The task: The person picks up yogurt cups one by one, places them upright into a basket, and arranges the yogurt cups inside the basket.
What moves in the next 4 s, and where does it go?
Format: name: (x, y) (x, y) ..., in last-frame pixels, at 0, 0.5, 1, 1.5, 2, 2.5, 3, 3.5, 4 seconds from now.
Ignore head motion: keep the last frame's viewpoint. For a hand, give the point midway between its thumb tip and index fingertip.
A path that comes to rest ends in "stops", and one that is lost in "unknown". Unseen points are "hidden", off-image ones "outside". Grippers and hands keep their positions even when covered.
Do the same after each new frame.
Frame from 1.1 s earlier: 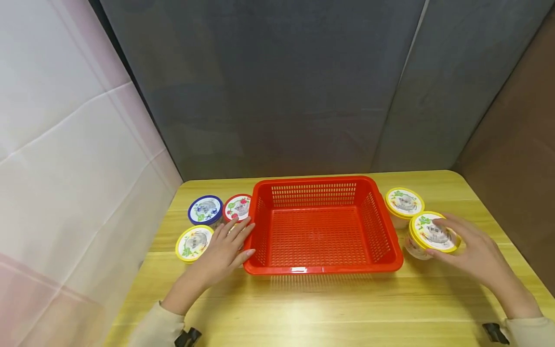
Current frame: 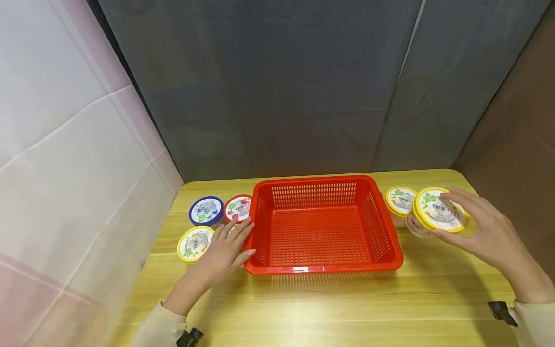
yogurt cup with yellow-rimmed lid: (436, 214) (425, 207) (407, 199) (383, 204) (373, 215) (366, 228) (362, 237) stops
right hand: (423, 216) (414, 206) (397, 198) (372, 204) (360, 217) (354, 228) (348, 235) (346, 238) (344, 236)

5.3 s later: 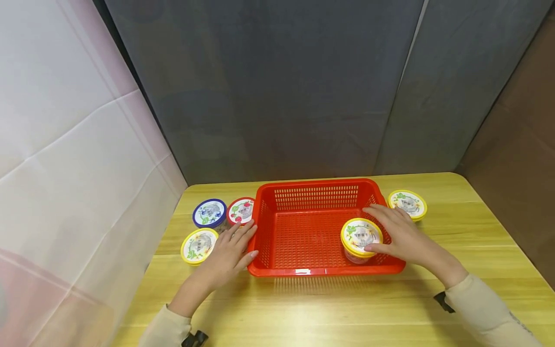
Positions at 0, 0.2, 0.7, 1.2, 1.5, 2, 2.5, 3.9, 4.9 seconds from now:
yogurt cup with yellow-rimmed lid: (406, 207) (406, 207) (406, 207) (406, 209) (405, 209) (406, 210) (405, 211) (407, 207) (410, 193)
right hand: (351, 229) (357, 222) (381, 201) (390, 203) (390, 206) (390, 210) (390, 208) (393, 203) (396, 188)

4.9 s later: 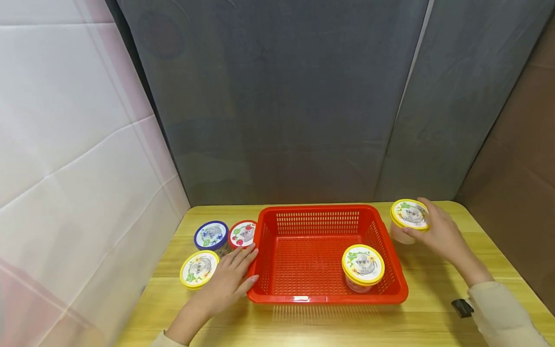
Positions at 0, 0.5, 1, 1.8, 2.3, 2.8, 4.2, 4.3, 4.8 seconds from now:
yogurt cup with yellow-rimmed lid: (409, 219) (408, 210) (397, 204) (376, 209) (368, 216) (363, 222) (357, 229) stops
right hand: (397, 213) (397, 204) (386, 200) (364, 208) (357, 215) (351, 221) (345, 225) stops

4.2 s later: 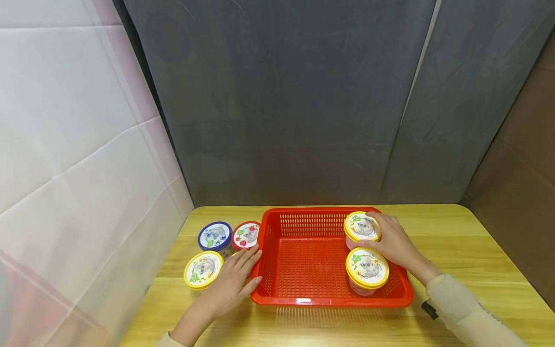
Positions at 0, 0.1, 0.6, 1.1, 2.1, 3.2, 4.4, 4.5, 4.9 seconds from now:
right hand: (349, 228) (349, 228) (348, 229) (347, 230) (349, 232) (359, 239) (370, 265) stops

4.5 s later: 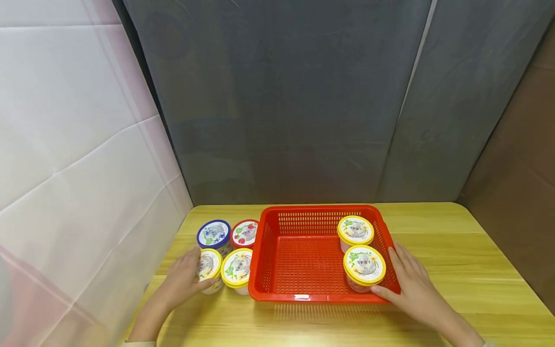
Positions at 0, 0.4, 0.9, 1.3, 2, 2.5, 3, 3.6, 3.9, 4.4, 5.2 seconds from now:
yogurt cup with yellow-rimmed lid: (206, 270) (205, 270) (203, 269) (196, 264) (194, 252) (209, 238) (229, 225) (253, 219) (260, 222) (269, 231) (279, 251)
left hand: (197, 262) (198, 263) (195, 262) (186, 256) (184, 244) (198, 227) (220, 218) (243, 212) (251, 215) (261, 225) (272, 245)

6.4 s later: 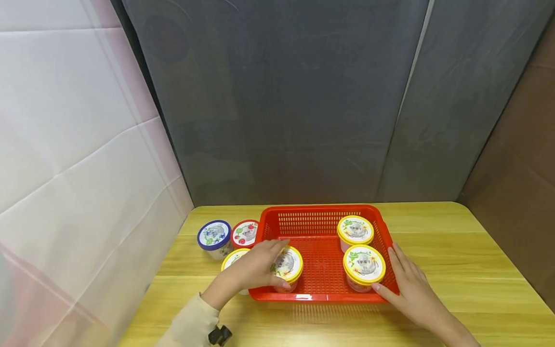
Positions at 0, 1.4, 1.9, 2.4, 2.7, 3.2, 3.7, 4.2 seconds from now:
left hand: (278, 262) (279, 266) (279, 265) (279, 265) (273, 259) (251, 254) (236, 261) (231, 266)

